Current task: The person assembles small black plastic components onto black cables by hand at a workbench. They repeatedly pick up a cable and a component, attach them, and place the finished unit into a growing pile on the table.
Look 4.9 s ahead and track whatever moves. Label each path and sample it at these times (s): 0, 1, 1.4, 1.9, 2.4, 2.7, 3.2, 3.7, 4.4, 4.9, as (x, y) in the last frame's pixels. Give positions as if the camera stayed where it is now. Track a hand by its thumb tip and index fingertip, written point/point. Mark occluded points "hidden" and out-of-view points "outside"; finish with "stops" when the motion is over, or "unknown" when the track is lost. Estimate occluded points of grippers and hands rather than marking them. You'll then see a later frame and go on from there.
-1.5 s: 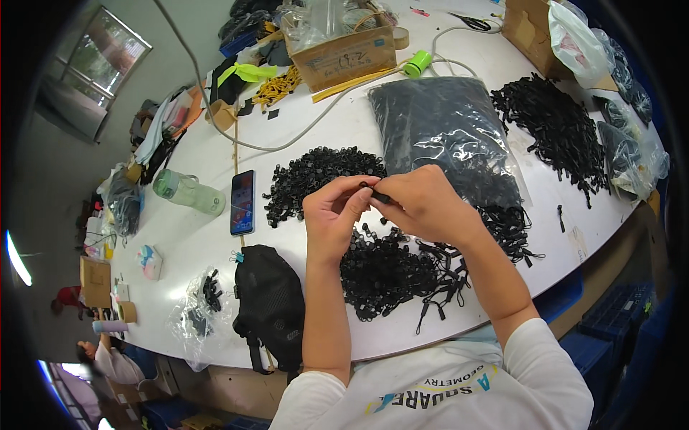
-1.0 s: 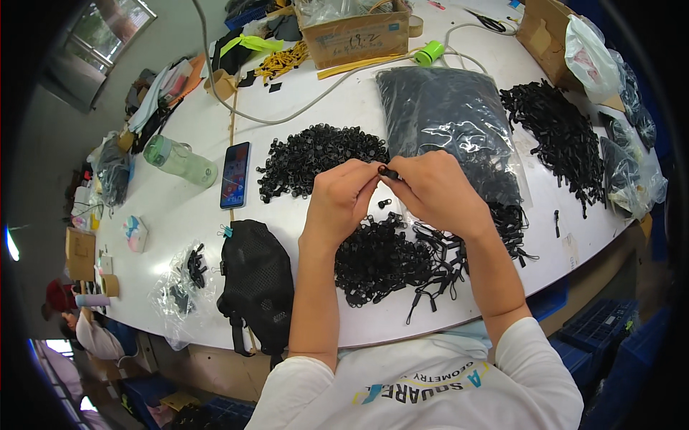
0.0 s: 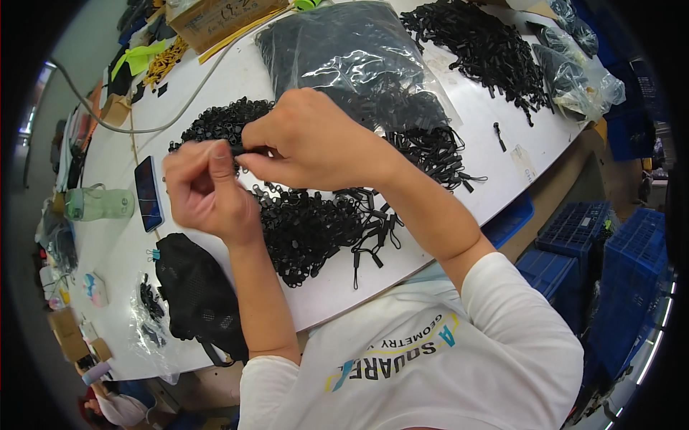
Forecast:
bunch of black loop cords: hidden hidden (414, 163) (410, 132) (432, 108) (441, 105) (421, 118) (444, 134) (427, 143) (406, 156)
black loop cord: hidden hidden hidden hidden hidden hidden hidden hidden (436, 118) (410, 124)
left hand: (226, 144)/(218, 148) (211, 144)/(225, 149) (189, 148)/(210, 152) (286, 174)/(264, 163) (281, 159)/(274, 157) (250, 143)/(245, 144) (239, 142)/(234, 143) stops
right hand: (254, 163)/(275, 156) (488, 11)/(505, 15) (384, 191)/(394, 154) (404, 113)/(410, 129) (438, 74)/(418, 93) (411, 100)/(401, 101) (405, 116)/(401, 117) (423, 134)/(420, 121) (418, 117)/(413, 145) (405, 121)/(402, 144)

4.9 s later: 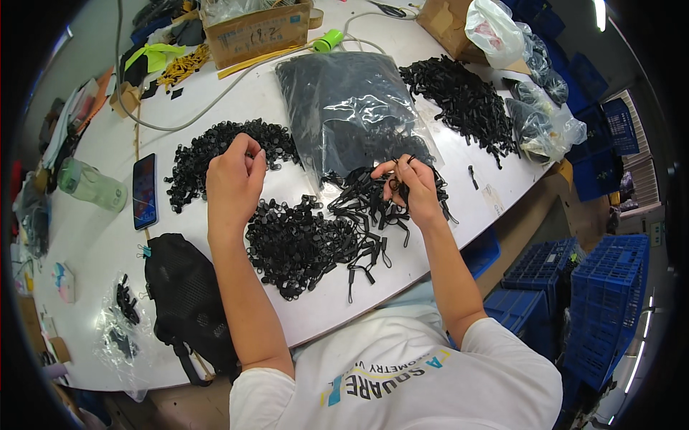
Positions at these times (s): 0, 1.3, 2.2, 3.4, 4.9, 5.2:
bunch of black loop cords: (401, 187) hidden hidden hidden (344, 167) (346, 170)
small black plastic clip: hidden (293, 176) hidden (311, 175) (314, 155) (312, 169)
black loop cord: (407, 160) (300, 177) (321, 171) (326, 175) (330, 158) (327, 173)
left hand: (261, 154)/(255, 155) (291, 167)/(285, 170) (310, 162)/(304, 171) (308, 174)/(314, 163) (322, 161)/(320, 157) (316, 162)/(317, 159)
right hand: (403, 157)/(398, 177) (311, 185)/(307, 176) (317, 177)/(317, 166) (319, 181)/(321, 174) (327, 167)/(338, 174) (323, 177)/(335, 176)

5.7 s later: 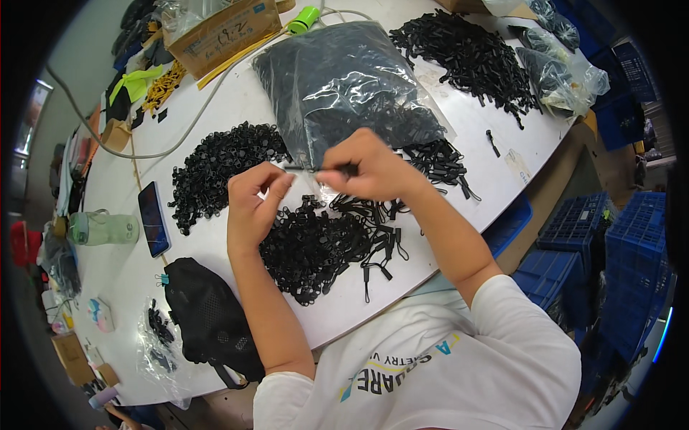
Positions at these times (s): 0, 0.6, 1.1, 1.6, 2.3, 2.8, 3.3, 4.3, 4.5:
small black plastic clip: hidden (304, 196) (288, 177) (292, 174) (293, 168) (300, 182) hidden hidden hidden
black loop cord: hidden hidden (311, 163) (304, 165) (310, 162) (308, 181) (313, 194) (344, 171) (344, 159)
left hand: (294, 178)/(283, 187) (303, 203)/(293, 197) (290, 186)/(280, 188) (295, 180)/(290, 173) (284, 171)/(284, 164) (293, 187)/(293, 182) (306, 189)/(308, 181) (307, 149)/(306, 160) (326, 146)/(335, 144)
right hand: (328, 169)/(344, 170) (327, 137)/(338, 146) (312, 166)/(328, 167) (310, 171)/(317, 168) (314, 169)/(314, 159) (315, 181)/(307, 173) (320, 196)/(317, 197) (333, 174)/(336, 167) (333, 169)/(339, 165)

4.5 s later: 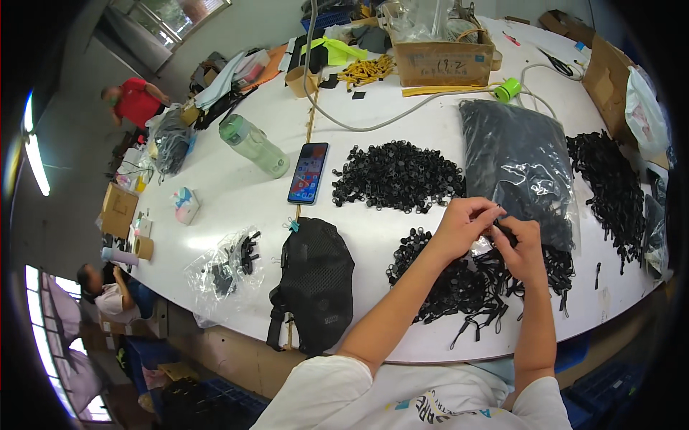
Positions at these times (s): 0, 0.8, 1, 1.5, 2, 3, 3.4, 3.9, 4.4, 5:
bunch of black loop cords: hidden hidden hidden hidden hidden hidden hidden (500, 230) (493, 232) (482, 231)
small black plastic clip: hidden hidden hidden hidden hidden hidden hidden hidden (442, 243) (457, 225)
left hand: (497, 211)/(502, 213) (483, 224)/(491, 216) (487, 225)/(495, 214) (478, 216)/(481, 209) (491, 217)/(486, 216) (449, 194)/(439, 209) (434, 182)/(429, 200) (434, 235)/(425, 219) (433, 250)/(431, 237) (449, 224)/(446, 222)
right hand: (493, 231)/(498, 231) (489, 230)/(495, 231) (491, 228)/(496, 228) (488, 230)/(496, 232) (489, 230)/(498, 237) (567, 208)/(554, 213) (479, 227)/(475, 231) (493, 233)/(489, 226) (492, 229)/(484, 226) (486, 228)/(481, 218)

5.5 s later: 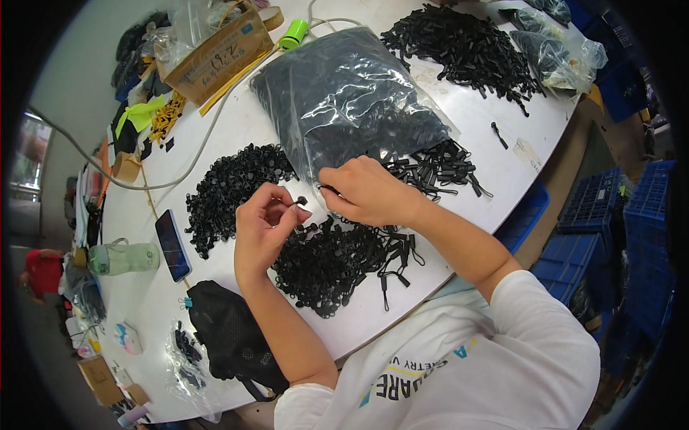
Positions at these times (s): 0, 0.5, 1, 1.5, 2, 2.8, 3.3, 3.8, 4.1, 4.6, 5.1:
black loop cord: (326, 188) (312, 196) (317, 198) (330, 175) (360, 176) (360, 165) (322, 178) (320, 185) (320, 188) (303, 190) (310, 194)
left hand: (293, 206)/(290, 206) (295, 202)/(291, 204) (309, 201)/(300, 206) (314, 176)/(325, 193) (337, 178)/(334, 193) (338, 165)/(335, 157) (321, 183)/(319, 171) (315, 193)/(316, 177) (308, 183)/(308, 175) (278, 191)/(277, 191) (318, 195)/(307, 197)
right hand: (326, 193)/(340, 191) (320, 202)/(318, 192) (330, 209)/(331, 206) (326, 184)/(330, 178) (356, 177)/(350, 170) (354, 171)/(361, 169) (332, 188)/(335, 181) (327, 195)/(336, 186) (322, 194)/(335, 186) (310, 202)/(325, 194) (309, 206)/(322, 195)

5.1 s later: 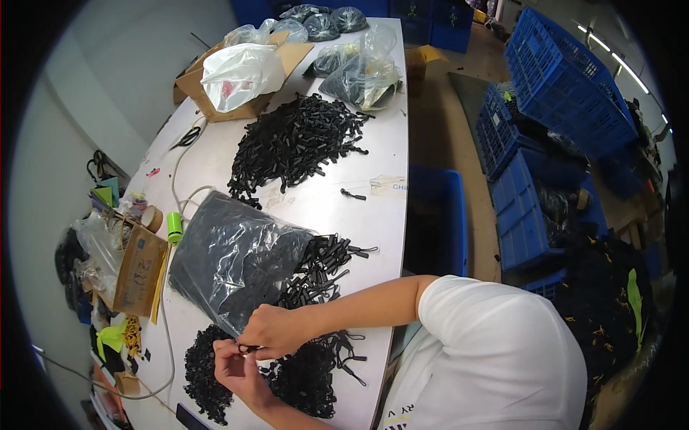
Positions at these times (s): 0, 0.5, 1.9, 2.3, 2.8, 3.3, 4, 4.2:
bunch of black loop cords: hidden hidden hidden (252, 318) (263, 328) hidden hidden hidden
small black plastic clip: hidden hidden hidden (266, 367) (268, 362) (268, 359) (259, 354) hidden
black loop cord: hidden hidden hidden hidden (257, 331) (258, 338) (259, 350) (258, 341)
left hand: (249, 348)/(244, 353) (231, 351)/(232, 352) (234, 365)/(233, 375) (259, 370)/(243, 374) (273, 368)/(263, 371) (264, 360)/(260, 362) (254, 352)/(255, 359) (247, 341)/(252, 349)
right hand: (255, 354)/(258, 343) (251, 353)/(259, 344) (253, 325)/(259, 326) (247, 321)/(244, 321) (254, 337)/(258, 331) (264, 341)/(263, 334) (272, 349)/(272, 347) (261, 347)/(257, 340)

